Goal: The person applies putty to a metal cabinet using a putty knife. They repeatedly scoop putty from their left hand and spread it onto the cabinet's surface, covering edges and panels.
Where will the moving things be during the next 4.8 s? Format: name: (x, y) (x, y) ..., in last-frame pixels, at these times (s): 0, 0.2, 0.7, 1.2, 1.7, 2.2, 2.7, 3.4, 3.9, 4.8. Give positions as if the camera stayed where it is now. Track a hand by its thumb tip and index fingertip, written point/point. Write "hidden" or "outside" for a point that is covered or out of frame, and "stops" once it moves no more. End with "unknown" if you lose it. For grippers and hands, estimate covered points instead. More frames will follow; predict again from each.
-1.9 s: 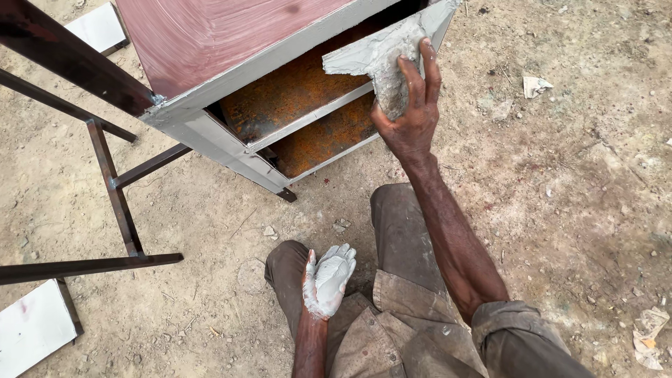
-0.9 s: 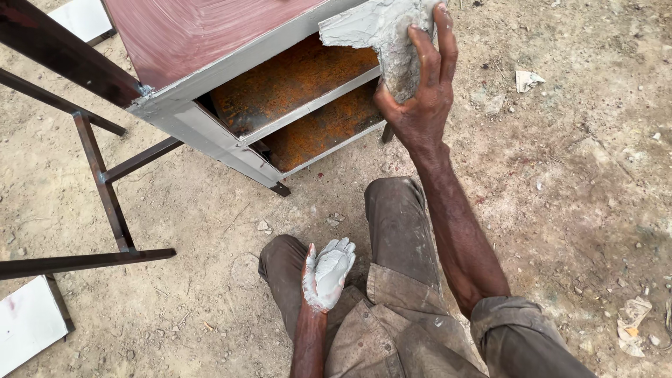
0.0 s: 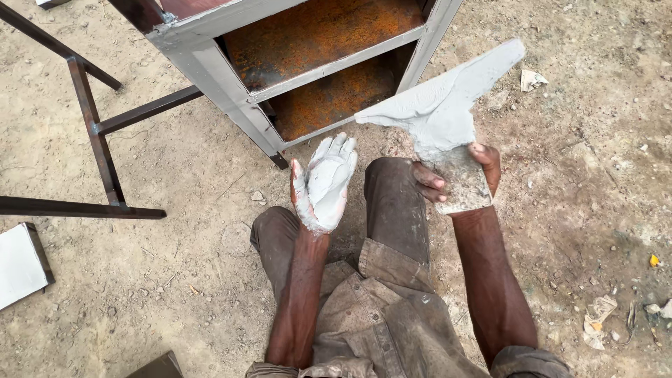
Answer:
putty knife: (445, 126) (410, 158) (371, 149) (240, 95) (475, 24) (416, 151) (374, 180) (282, 116) (310, 46) (348, 27)
lump of grey putty: (328, 186) (334, 180) (275, 186) (302, 231) (322, 210) (300, 192) (303, 201) (272, 236) (262, 246) (269, 244)
left hand: (293, 165)/(330, 143) (291, 156)/(339, 130) (221, 184)/(264, 138) (265, 217)/(292, 192) (283, 190)/(318, 166) (252, 173)/(298, 137) (247, 186)/(298, 148) (224, 227)/(270, 192) (213, 238)/(257, 201) (224, 232)/(264, 199)
right hand: (465, 157)/(425, 129) (411, 192)/(392, 158) (387, 190)/(380, 144) (298, 123)/(258, 93) (466, 67)/(486, 17) (416, 172)/(409, 145) (400, 193)/(372, 183) (263, 152)/(289, 109) (285, 75)/(319, 42) (327, 48)/(358, 20)

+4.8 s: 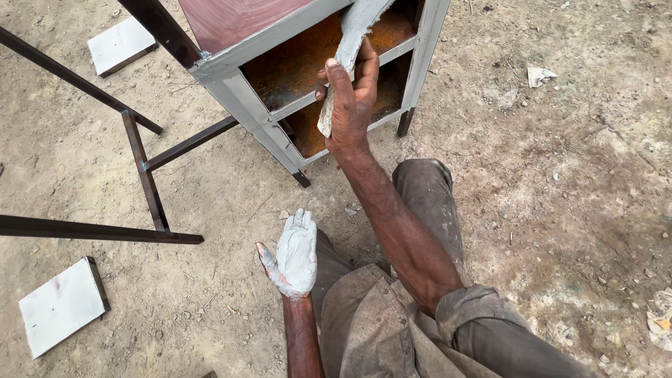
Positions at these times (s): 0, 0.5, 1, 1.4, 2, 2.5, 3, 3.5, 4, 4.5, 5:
putty knife: (349, 47) (430, 80) (376, 210) (371, 252) (376, 186) (332, 224) (341, 182) (342, 220) (366, 209) (328, 129) (317, 122)
lump of grey putty: (297, 255) (301, 242) (345, 200) (361, 244) (366, 182) (287, 240) (247, 255) (313, 226) (299, 212) (320, 264) (325, 280)
left hand: (256, 245)/(290, 214) (260, 228)/(297, 198) (310, 178)/(351, 171) (311, 213)/(349, 196) (274, 215)/(300, 194) (240, 261)/(259, 212) (198, 264)/(227, 222) (289, 207)/(306, 197) (271, 195)/(297, 187) (299, 245)/(326, 235) (302, 263)/(325, 251)
right hand: (332, 66)/(357, 40) (429, 104)/(442, 74) (388, 215)/(368, 203) (403, 237)/(369, 253) (402, 208)/(367, 203) (366, 244)/(331, 220) (368, 189)/(339, 189) (352, 236)/(345, 209) (385, 216)/(364, 212) (330, 159)/(337, 132) (322, 144)/(325, 121)

